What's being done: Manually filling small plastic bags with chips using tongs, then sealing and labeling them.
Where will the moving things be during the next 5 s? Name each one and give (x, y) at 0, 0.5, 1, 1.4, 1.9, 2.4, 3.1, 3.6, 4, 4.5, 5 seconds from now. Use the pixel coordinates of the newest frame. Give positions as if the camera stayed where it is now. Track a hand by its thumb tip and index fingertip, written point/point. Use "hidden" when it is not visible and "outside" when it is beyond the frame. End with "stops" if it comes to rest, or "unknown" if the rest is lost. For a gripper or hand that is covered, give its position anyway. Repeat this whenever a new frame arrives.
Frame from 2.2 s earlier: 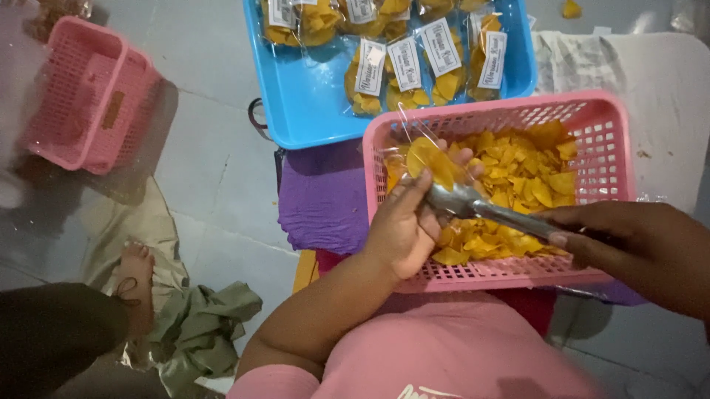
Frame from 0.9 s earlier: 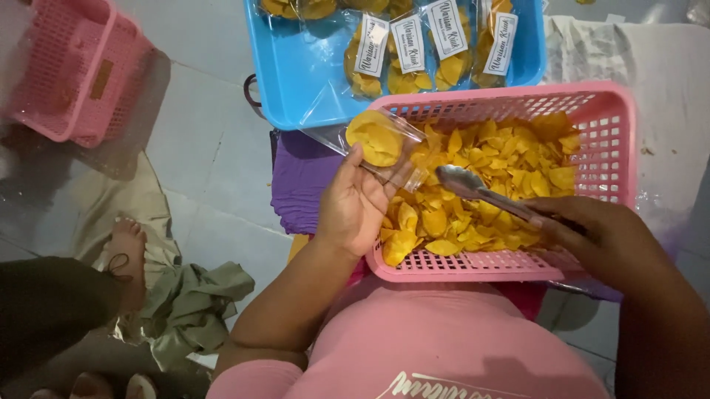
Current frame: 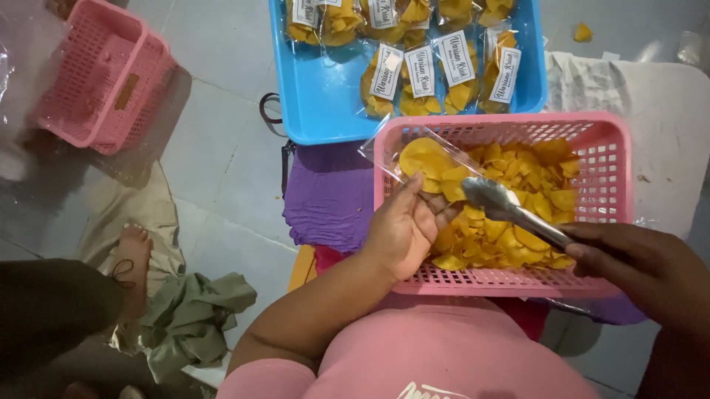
metal tongs: (532, 224) (521, 221) (565, 222) (525, 231) (483, 212) (531, 219) (595, 172) (567, 192) (556, 219) (567, 207) (576, 226)
small clear plastic bag of chips: (427, 164) (429, 160) (434, 162) (396, 146) (368, 144) (399, 151) (433, 156) (444, 155) (442, 153) (461, 165) (467, 166)
left hand: (418, 177)/(440, 166) (426, 176)/(447, 180) (421, 175)/(450, 179) (381, 157)/(407, 158) (359, 158)/(383, 152) (393, 168)/(409, 162) (432, 164)/(449, 167) (444, 163)/(462, 181) (447, 160)/(480, 161) (465, 173)/(477, 183) (467, 175)/(484, 178)
right hand: (580, 258)/(569, 237) (573, 263)/(562, 230) (616, 259)/(604, 254) (569, 259)/(559, 240) (513, 232)/(500, 213) (575, 249)/(565, 226) (608, 226)/(626, 200) (576, 236)/(592, 216) (571, 264)/(586, 240) (583, 252)/(601, 231) (608, 281)/(618, 252)

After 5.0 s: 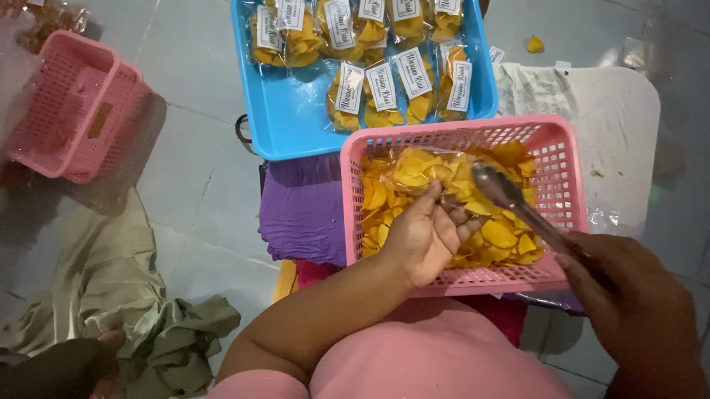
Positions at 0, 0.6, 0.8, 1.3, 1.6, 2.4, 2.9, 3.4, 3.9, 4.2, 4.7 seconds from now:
metal tongs: (539, 223) (594, 218) (523, 227) (529, 233) (529, 233) (529, 233) (529, 233) (529, 233) (529, 233) (529, 233) (492, 212)
small clear plastic bag of chips: (434, 173) (433, 173) (432, 171) (438, 175) (440, 179) (436, 184) (454, 197) (519, 192) (482, 202) (417, 162) (359, 168)
left hand: (434, 182)/(451, 183) (425, 182)/(447, 189) (423, 179)/(454, 181) (428, 186)/(449, 196) (439, 192)/(454, 202) (445, 195)/(470, 204) (439, 197)/(484, 213) (405, 192)/(415, 176) (450, 223)/(446, 187) (384, 185)/(398, 161) (326, 186)/(347, 174)
right hand: (571, 273)/(577, 245) (608, 263)/(615, 233) (532, 255)/(533, 228) (499, 239)/(504, 209) (497, 214)/(494, 191) (490, 210)/(489, 191) (513, 202)/(507, 189) (564, 211)/(566, 196) (546, 220)/(553, 184) (533, 223)/(522, 196) (505, 238)/(489, 206)

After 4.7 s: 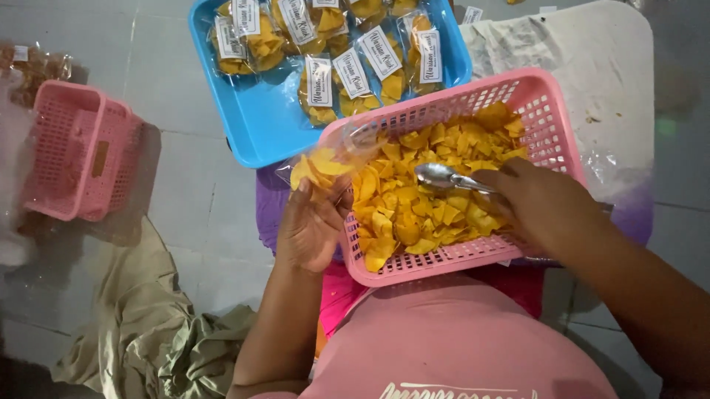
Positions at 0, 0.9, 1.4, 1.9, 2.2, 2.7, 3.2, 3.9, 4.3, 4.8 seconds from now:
metal tongs: (479, 186) (439, 175) (447, 173) (543, 157) (579, 122) (526, 141) (554, 166) (593, 189) (556, 162) (478, 204)
small clear plastic bag of chips: (335, 161) (341, 164) (350, 164) (366, 170) (380, 162) (388, 157) (402, 164) (411, 181) (412, 161) (422, 161)
left hand: (303, 185)/(325, 169) (313, 189)/(328, 177) (318, 191)/(333, 178) (333, 195)/(337, 171) (349, 192)/(352, 161) (364, 187)/(351, 155) (368, 194)/(359, 161) (381, 198)/(371, 163) (378, 181)/(371, 150) (384, 182)/(383, 157)
right hand: (501, 211)/(481, 180) (468, 203)/(439, 176) (467, 197)/(450, 166) (569, 180)/(555, 153) (592, 149)/(593, 104) (546, 181)/(547, 141) (581, 207)/(577, 165) (627, 214)/(602, 185) (581, 196)/(568, 166) (484, 205)/(496, 151)

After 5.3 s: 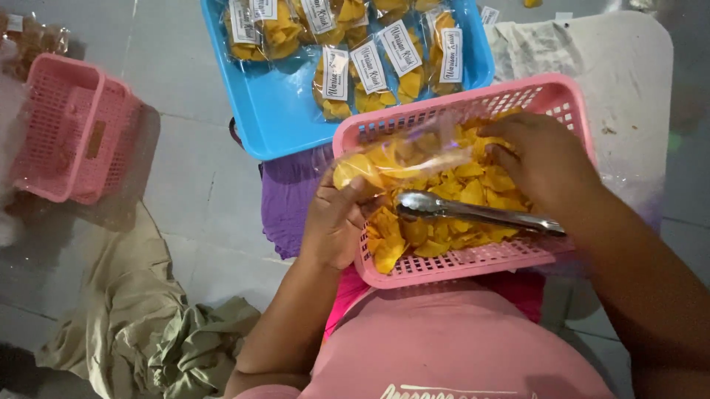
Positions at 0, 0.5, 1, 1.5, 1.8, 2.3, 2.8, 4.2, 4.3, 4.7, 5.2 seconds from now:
small clear plastic bag of chips: (399, 158) (415, 162) (423, 169) (445, 182) (454, 184) (483, 179) (489, 191) (478, 188) (481, 200) (397, 185) (348, 210)
left hand: (358, 183)/(354, 157) (380, 187)/(371, 159) (391, 196)/(382, 163) (406, 202)/(406, 173) (415, 201)/(421, 187) (433, 195)/(438, 162) (447, 204)/(454, 172) (450, 219)/(444, 182) (452, 234)/(451, 187) (367, 227)/(364, 181) (326, 251)/(326, 199)
right hand: (495, 157)/(488, 133) (475, 174)/(476, 139) (553, 175)/(558, 142) (562, 180)/(539, 149) (543, 175)/(536, 154) (532, 203)/(529, 176) (539, 201)/(532, 179) (542, 187)/(539, 164) (538, 190)/(543, 172) (507, 242)/(497, 210) (536, 243)/(524, 212)

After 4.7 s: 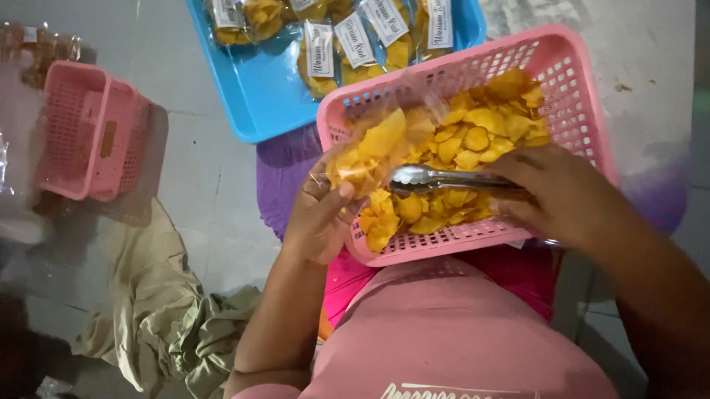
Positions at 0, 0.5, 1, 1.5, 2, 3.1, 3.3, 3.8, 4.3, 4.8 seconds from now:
metal tongs: (466, 180) (492, 175) (468, 162) (555, 162) (613, 159) (550, 151) (534, 149) (509, 181) stops
small clear plastic bag of chips: (379, 146) (332, 176) (309, 182) (344, 177) (395, 188) (417, 167) (425, 160) (488, 180) (466, 187) (392, 155)
left hand: (349, 190)/(348, 146) (310, 217)/(311, 168) (294, 220)/(290, 177) (315, 217)/(314, 176) (370, 218)/(369, 178) (374, 207)/(389, 156) (402, 210)/(394, 155) (465, 230)/(484, 213) (435, 215)/(434, 154) (366, 190)/(369, 145)
right hand: (501, 203)/(491, 171) (534, 203)/(521, 173) (497, 189)/(489, 162) (599, 199)/(587, 172) (681, 193)/(659, 171) unknown

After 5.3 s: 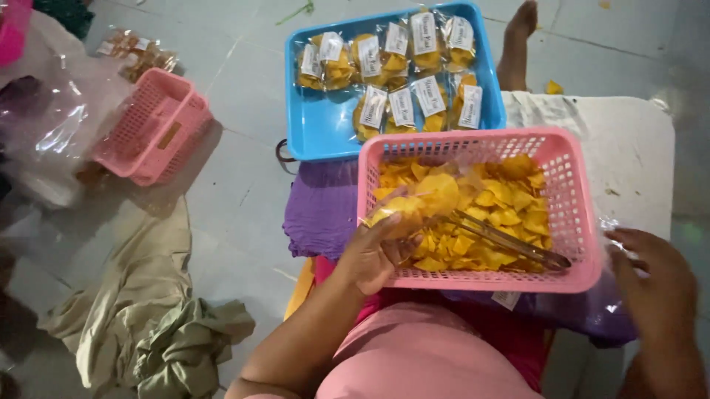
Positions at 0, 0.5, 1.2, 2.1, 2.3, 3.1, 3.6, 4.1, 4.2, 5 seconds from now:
small clear plastic bag of chips: (427, 199) (416, 199) (414, 198) (431, 212) (447, 215) (450, 226) (452, 229) (460, 231) stops
white printed paper label: hidden hidden hidden (638, 154) (602, 176) (524, 225) (520, 229) (516, 237) (511, 239) (502, 236)
left hand: (396, 217)/(403, 190) (393, 219)/(396, 190) (393, 219)/(397, 190) (403, 224)/(408, 197) (412, 227)/(419, 200) (423, 237)/(431, 206) (427, 238)/(434, 208) stops
right hand: (618, 256)/(618, 238) (561, 198)/(558, 190) (570, 198)/(573, 184) (662, 165)/(672, 149) (634, 184)/(640, 169) (559, 226)/(551, 207) (536, 240)/(532, 218) (539, 233)/(528, 223) (539, 230)/(525, 224) (523, 244)/(514, 191)

